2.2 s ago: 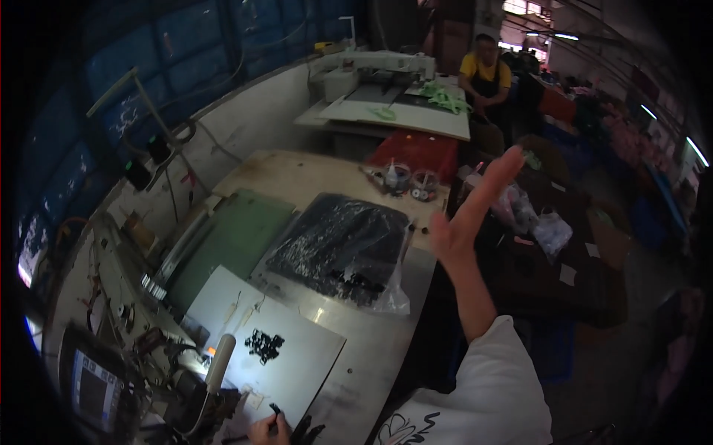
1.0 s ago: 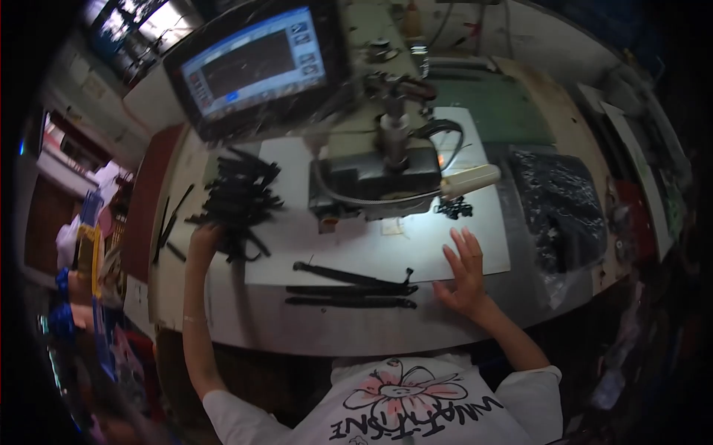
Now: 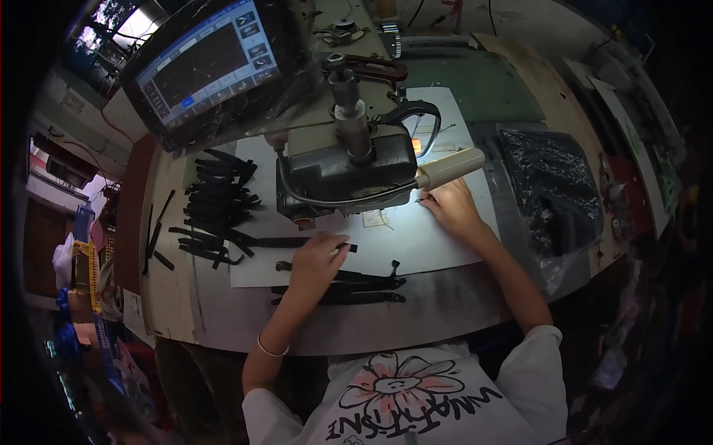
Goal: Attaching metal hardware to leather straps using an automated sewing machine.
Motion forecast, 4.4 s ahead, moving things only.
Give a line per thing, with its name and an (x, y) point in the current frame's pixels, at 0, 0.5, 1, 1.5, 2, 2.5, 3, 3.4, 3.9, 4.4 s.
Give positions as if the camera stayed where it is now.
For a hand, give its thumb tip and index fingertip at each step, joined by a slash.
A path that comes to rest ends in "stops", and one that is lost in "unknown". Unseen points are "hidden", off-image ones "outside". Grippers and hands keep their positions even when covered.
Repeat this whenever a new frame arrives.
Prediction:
black leather strap: (292, 241) (301, 243) (301, 243) (301, 242) (332, 248) (346, 246) (348, 249) (342, 250) (336, 250) (335, 246)
small black metal buckle: (421, 200) (393, 247) (391, 270) (395, 253) (394, 253) (399, 247) (401, 249) (396, 251) (408, 232) (403, 235)
left hand: (345, 249)/(343, 238) (387, 250)/(388, 255) (383, 274)/(378, 275) (330, 249)/(317, 231) (368, 261)/(352, 251) (380, 259)/(376, 233) (379, 261)/(374, 226) (371, 256)/(364, 243) (382, 246)/(376, 242) (390, 239)/(384, 235)
right hand: (425, 202)/(427, 196) (402, 251)/(400, 242) (397, 272)/(396, 271) (400, 249)/(397, 253) (400, 251)/(401, 248) (402, 246)/(404, 244) (406, 246)/(409, 246) (399, 250)/(402, 250) (411, 234)/(414, 235) (406, 240)/(413, 241)

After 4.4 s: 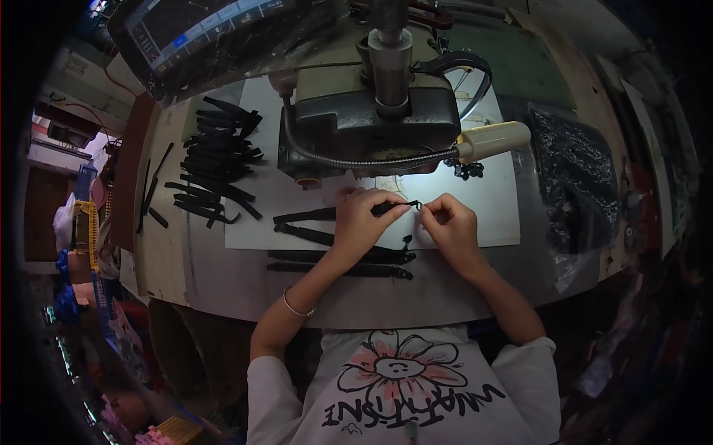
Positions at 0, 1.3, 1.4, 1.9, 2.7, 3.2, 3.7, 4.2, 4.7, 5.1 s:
black leather strap: (343, 211) (342, 213) (341, 214) (333, 211) (335, 189) (338, 190) (335, 190) (337, 184) stops
small black metal buckle: (418, 206) (410, 204) (410, 204) (399, 218) (400, 176) (404, 176) (403, 176) (404, 178) stops
left hand: (404, 208)/(397, 203) (400, 212)/(396, 207) (400, 213)/(396, 207) (393, 225)/(386, 215) (372, 185)/(382, 173) (379, 187)/(393, 176) (375, 187)/(391, 176) (369, 207)/(396, 184) stops
right hand: (420, 212)/(427, 213) (412, 213)/(417, 213) (414, 212)/(418, 212) (405, 224)/(404, 217) (403, 170)/(408, 167) (406, 174)/(416, 149) (415, 180)/(410, 173) stops

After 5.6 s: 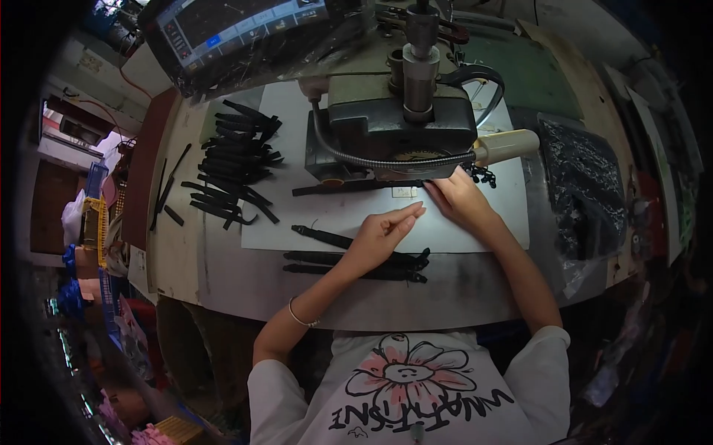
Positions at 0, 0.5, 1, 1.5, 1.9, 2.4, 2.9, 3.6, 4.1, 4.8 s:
black leather strap: (361, 186) (346, 213) (323, 231) (358, 212) (360, 210) (367, 209) (357, 218) stops
small black metal buckle: (429, 182) (374, 257) (262, 248) (278, 233) (297, 215) (299, 213) (295, 217) stops
small black metal buckle: hidden hidden hidden hidden (477, 188) (427, 240) (421, 212) (432, 202) (433, 206) (422, 212)
left hand: (414, 219)/(422, 201) (370, 247)/(381, 255) (262, 243)/(262, 259) (306, 209)/(298, 191) (416, 227)/(411, 215) (419, 229)/(413, 233) (412, 218)/(406, 209) (419, 212)/(414, 207) (419, 214)/(415, 210) (414, 220)/(409, 214)
right hand: (431, 188)/(432, 178) (337, 199)/(342, 191) (370, 227)/(377, 222) (484, 179)/(498, 177) (478, 190)/(486, 188) (432, 245)/(431, 244) (426, 215)/(428, 215) (436, 210)/(444, 213) (436, 214)/(445, 217) (429, 219)/(433, 216)

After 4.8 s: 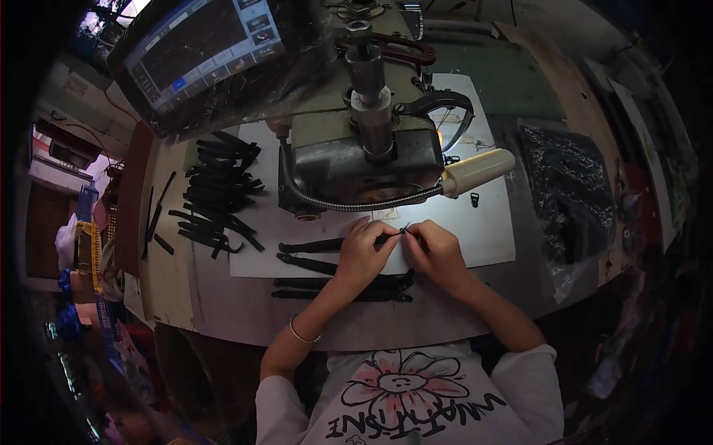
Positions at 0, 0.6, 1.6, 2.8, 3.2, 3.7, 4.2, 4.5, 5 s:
black leather strap: (340, 244) (337, 246) (336, 218) (337, 213) (338, 210) (336, 211) (337, 208) (342, 241) (343, 256)
small black metal buckle: (282, 247) (280, 247) (282, 241) (281, 231) (280, 225) (279, 222) (278, 217) (280, 248) (282, 244)
small black metal buckle: (403, 230) (399, 242) (396, 202) (399, 203) (400, 203) (401, 203) (403, 203) (408, 229) (413, 263)
left hand: (396, 238)/(391, 233) (394, 248)/(389, 235) (365, 217)/(382, 202) (372, 233)/(386, 208) (374, 230)/(386, 205) (368, 236)/(386, 208) (351, 216)/(346, 207) (360, 243)/(357, 229) (211, 234)/(214, 224)
right hand: (411, 237)/(415, 233) (405, 245)/(406, 238) (398, 196)/(409, 200) (403, 203)/(407, 199) (404, 200)/(411, 196) (404, 203)/(409, 199) (407, 204)/(408, 193) (417, 233)/(420, 225) (438, 241)/(431, 227)

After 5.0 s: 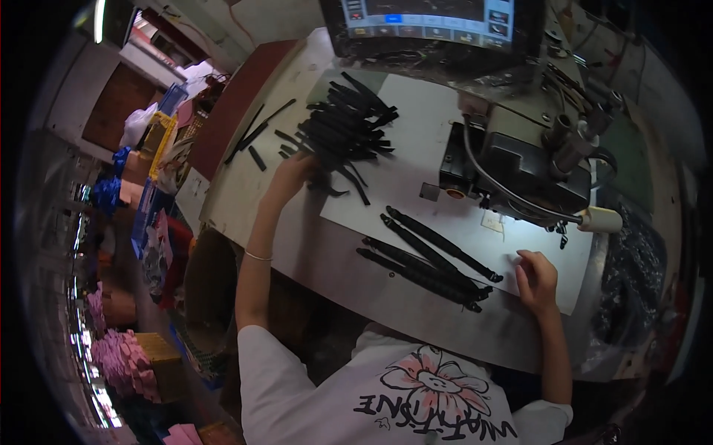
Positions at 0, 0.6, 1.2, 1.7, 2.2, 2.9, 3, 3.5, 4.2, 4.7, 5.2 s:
black leather strap: (320, 180) (376, 187) (435, 214) (435, 214) (430, 215) (430, 219) (431, 219) (430, 218) (443, 231) (449, 234) (444, 226)
small black metal buckle: (564, 241) (559, 240) (507, 256) (488, 262) (489, 265) (499, 240) (498, 242) (471, 263) hidden hidden (497, 252)
black leather strap: hidden (291, 185) (307, 186) stops
left hand: (308, 172)/(315, 164) (361, 187)/(359, 178) (503, 247)/(492, 263) (483, 267)/(475, 269) (467, 241)/(476, 238) (473, 235)/(486, 221) (473, 240)/(489, 219) (431, 225)/(433, 207) (455, 250)/(459, 230) (461, 257)/(474, 235) (477, 244)/(476, 240)
right hand: (518, 267)/(519, 253) (562, 243)/(564, 247) (507, 263)/(512, 261) (489, 268)/(484, 262) (492, 268)/(491, 268) (500, 245)/(504, 247) (500, 246)/(503, 248) (469, 266)/(473, 261) (472, 266)/(474, 261) (480, 267)/(483, 261) (499, 252)/(500, 251)

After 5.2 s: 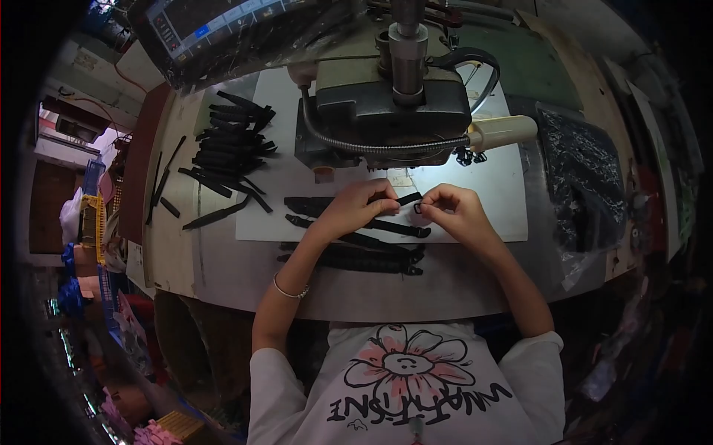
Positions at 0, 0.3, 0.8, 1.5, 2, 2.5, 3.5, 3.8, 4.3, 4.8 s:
black leather strap: (351, 204) (350, 204) (351, 204) (348, 204) (346, 202) (345, 203) (348, 192) (346, 183) stops
small black metal buckle: (419, 208) (426, 195) (423, 194) (420, 196) (418, 197) (420, 194) (412, 182) (413, 172) stops
left hand: (397, 207)/(396, 203) (406, 196)/(404, 197) (410, 200)/(408, 194) (411, 204)/(407, 201) (412, 204)/(406, 199) (401, 202)/(393, 196) (393, 195)/(396, 179) (383, 179)/(390, 168) (386, 181)/(398, 169) (385, 186)/(402, 172)
right hand: (422, 207)/(424, 206) (430, 198)/(435, 200) (423, 199)/(432, 200) (419, 203)/(429, 205) (419, 205)/(425, 201) (423, 200)/(428, 197) (415, 183)/(417, 184) (412, 170)/(416, 167) (409, 167)/(412, 161) (418, 175)/(422, 159)

